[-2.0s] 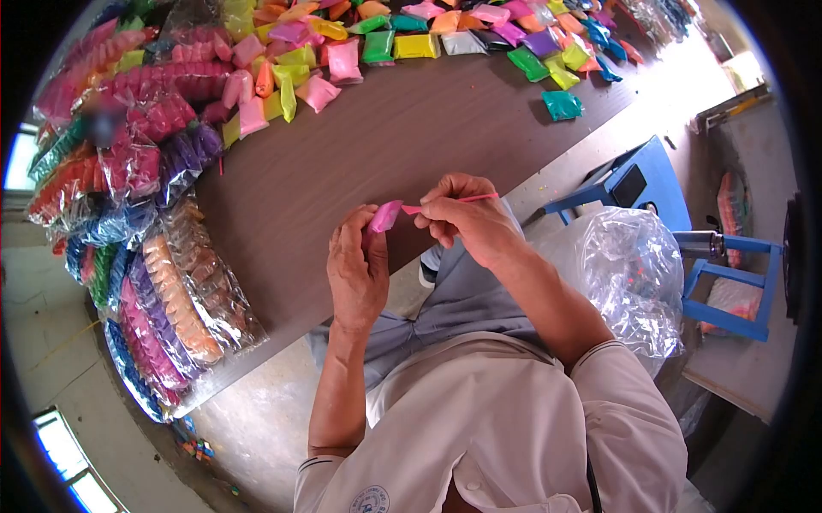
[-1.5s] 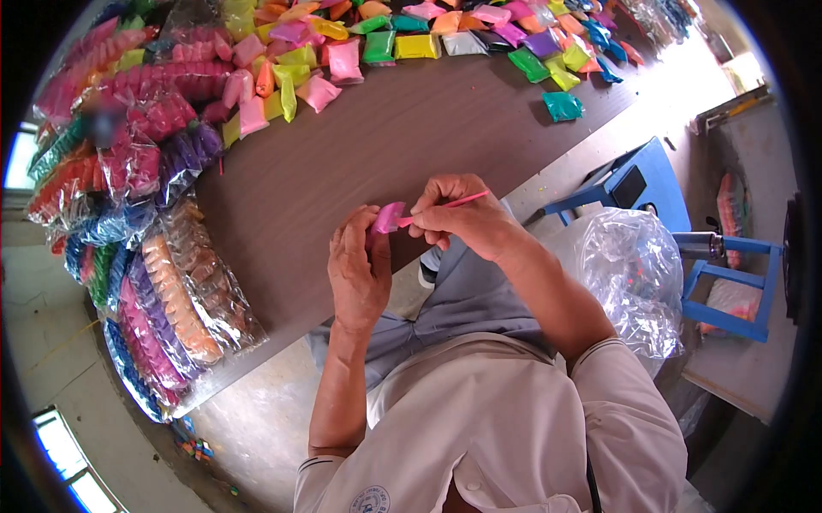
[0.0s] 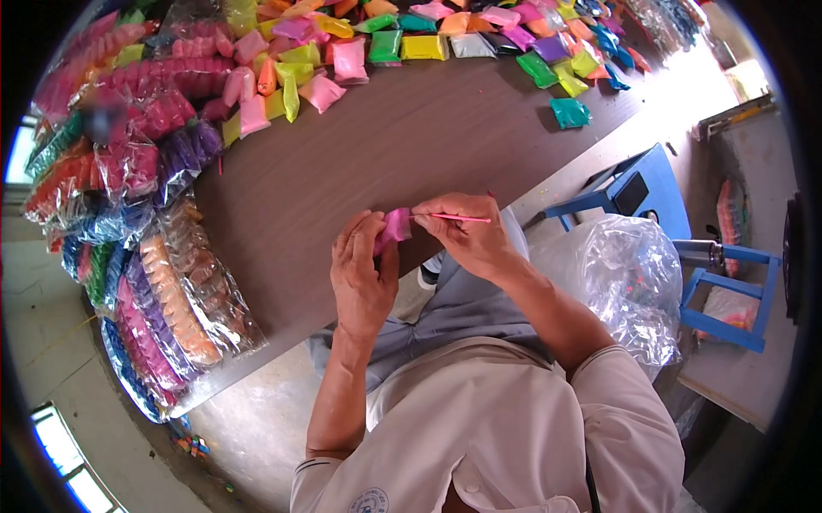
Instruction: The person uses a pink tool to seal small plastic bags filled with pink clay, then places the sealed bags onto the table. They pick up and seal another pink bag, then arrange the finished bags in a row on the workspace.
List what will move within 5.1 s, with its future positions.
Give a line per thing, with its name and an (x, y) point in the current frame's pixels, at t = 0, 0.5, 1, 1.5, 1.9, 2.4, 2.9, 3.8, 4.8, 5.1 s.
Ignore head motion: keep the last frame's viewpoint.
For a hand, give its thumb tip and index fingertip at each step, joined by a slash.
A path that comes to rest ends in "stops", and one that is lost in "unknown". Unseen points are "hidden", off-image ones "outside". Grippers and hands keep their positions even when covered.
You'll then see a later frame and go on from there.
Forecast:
thin pink plastic tool: (450, 217) (446, 215) (436, 232) (434, 264) (429, 234) (435, 243) (437, 238) (418, 222) (426, 213) (450, 215)
right hand: (419, 219)/(420, 217) (418, 214)/(420, 222) (412, 221)/(418, 218) (411, 237)/(416, 238) (408, 228)/(416, 228) (407, 227)/(416, 228) (404, 226)/(416, 227) (401, 210)/(412, 208) (415, 196)/(424, 199) (429, 209)/(438, 208)

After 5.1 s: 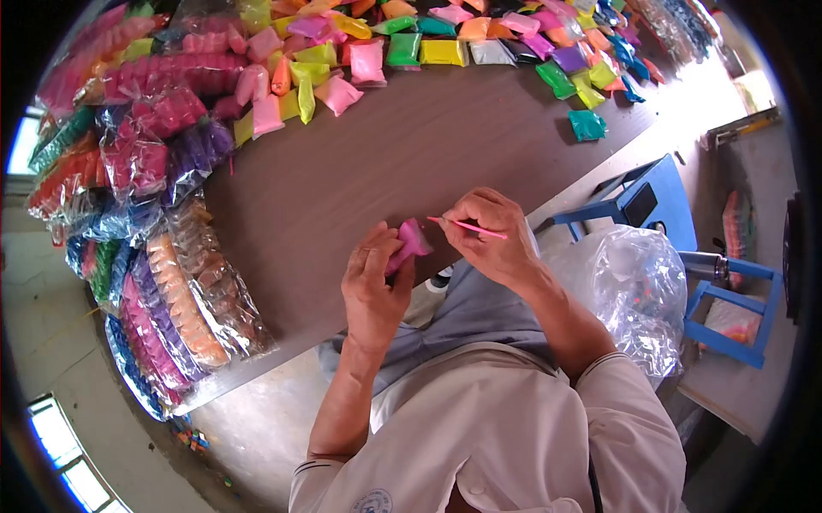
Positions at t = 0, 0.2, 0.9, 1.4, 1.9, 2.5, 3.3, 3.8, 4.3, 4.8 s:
thin pink plastic tool: (467, 227) (457, 230) (451, 227) (446, 226) (455, 227) (443, 227) (457, 227) stops
right hand: (447, 220)/(457, 220) (441, 228)/(450, 225) (429, 227)/(439, 222) (433, 210)/(444, 214) (438, 228)/(447, 227) (421, 223)/(436, 222) (437, 223)/(452, 224) (438, 222)/(451, 221) (435, 235)/(447, 230) (441, 228)/(452, 225)

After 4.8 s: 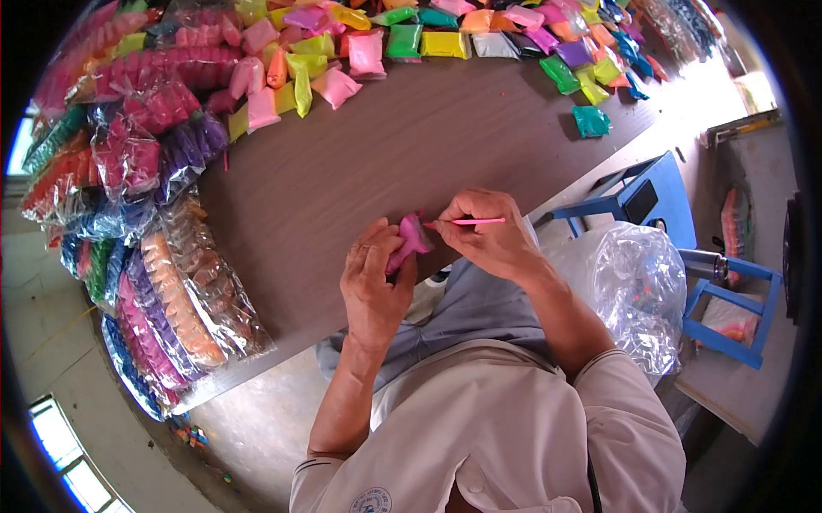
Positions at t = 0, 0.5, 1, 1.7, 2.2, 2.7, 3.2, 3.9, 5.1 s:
small bag of pink clay: (410, 239) (409, 239) (407, 240) (399, 241) (376, 243) (377, 248) (379, 251) (383, 252) (392, 252)
thin pink plastic tool: (465, 222) (461, 230) (449, 226) (475, 194) (447, 220) (443, 221) (446, 191) (467, 159) (493, 215)
left hand: (399, 256)/(399, 239) (400, 255)/(399, 239) (400, 252)/(399, 240) (397, 251)/(387, 238) (371, 246)/(367, 239) (387, 252)/(380, 244) (378, 249)/(385, 242) (378, 247)/(387, 247) (403, 254)/(386, 259)
right hand: (442, 226)/(454, 222) (438, 236)/(449, 232) (426, 225)/(437, 223) (446, 188)/(447, 186) (404, 226)/(401, 209) (394, 221)/(401, 219) (395, 206)/(403, 214) (426, 140)/(426, 161) (479, 186)/(455, 212)

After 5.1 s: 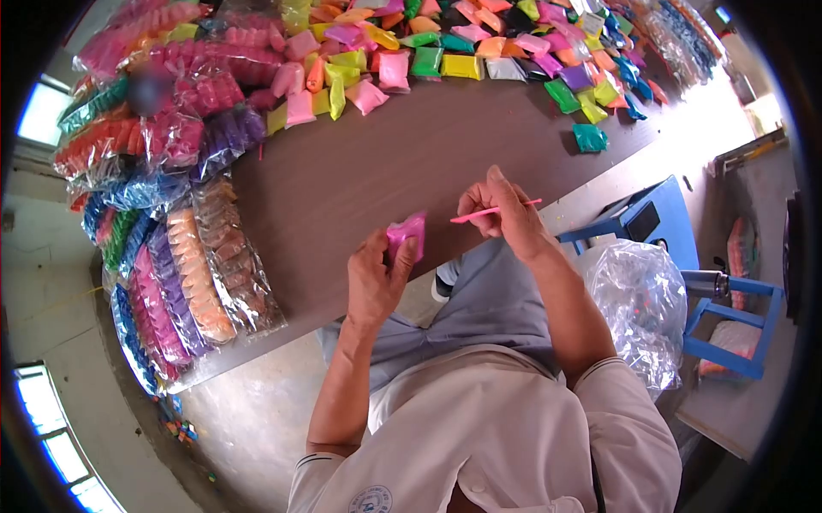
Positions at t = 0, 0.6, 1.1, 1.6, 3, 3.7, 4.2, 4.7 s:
small bag of pink clay: (406, 239) (384, 232) (384, 229) (381, 231) (375, 229) (396, 230) (415, 238) (428, 239)
thin pink plastic tool: (496, 209) (476, 242) (419, 250) (423, 239) (439, 232) (450, 203) (493, 222) (500, 242)
left hand: (415, 240)/(399, 246) (377, 225)/(390, 226) (378, 225)/(394, 227) (371, 223)/(393, 232) (380, 227)/(398, 236) (413, 236)/(406, 236) (424, 243)/(410, 229) (429, 247)/(417, 235)
right hand: (484, 182)/(463, 207) (445, 229)/(435, 237) (398, 257)/(399, 256) (412, 246)/(395, 250) (411, 233)/(404, 228) (415, 203)/(411, 203) (466, 214)/(459, 224) (467, 237)/(471, 234)

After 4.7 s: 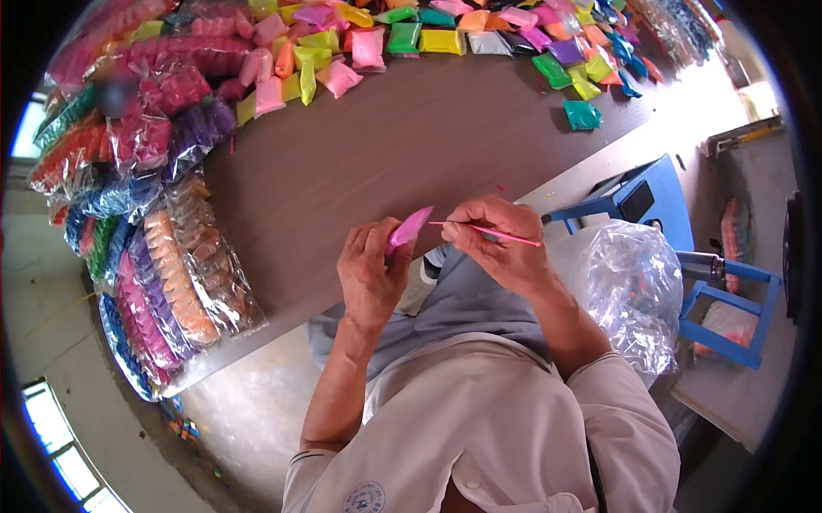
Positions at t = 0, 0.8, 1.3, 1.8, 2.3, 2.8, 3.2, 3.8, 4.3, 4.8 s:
small bag of pink clay: (408, 228) (414, 228) (415, 218) (406, 227) (415, 230) (426, 232) (428, 232) (440, 246) (385, 206) (400, 222)
thin pink plastic tool: (485, 231) (473, 240) (455, 224) (478, 222) (469, 221) (464, 237) (501, 212) (491, 230) (437, 225) (470, 217)
left hand: (410, 236)/(396, 224) (409, 237)/(400, 223) (408, 232)/(402, 216) (405, 234)/(398, 225) (413, 238)/(405, 226) (422, 244)/(417, 229) (419, 245)/(415, 230) (427, 269)/(426, 238) (372, 229)/(369, 199) (396, 249)/(382, 212)
right hand: (449, 227)/(454, 223) (449, 222)/(454, 218) (435, 199)/(449, 205) (455, 205)/(467, 207) (450, 211)/(455, 210) (444, 225)/(451, 214) (477, 196)/(485, 198) (464, 223)/(468, 220) (417, 208)/(425, 207) (445, 208)/(451, 207)

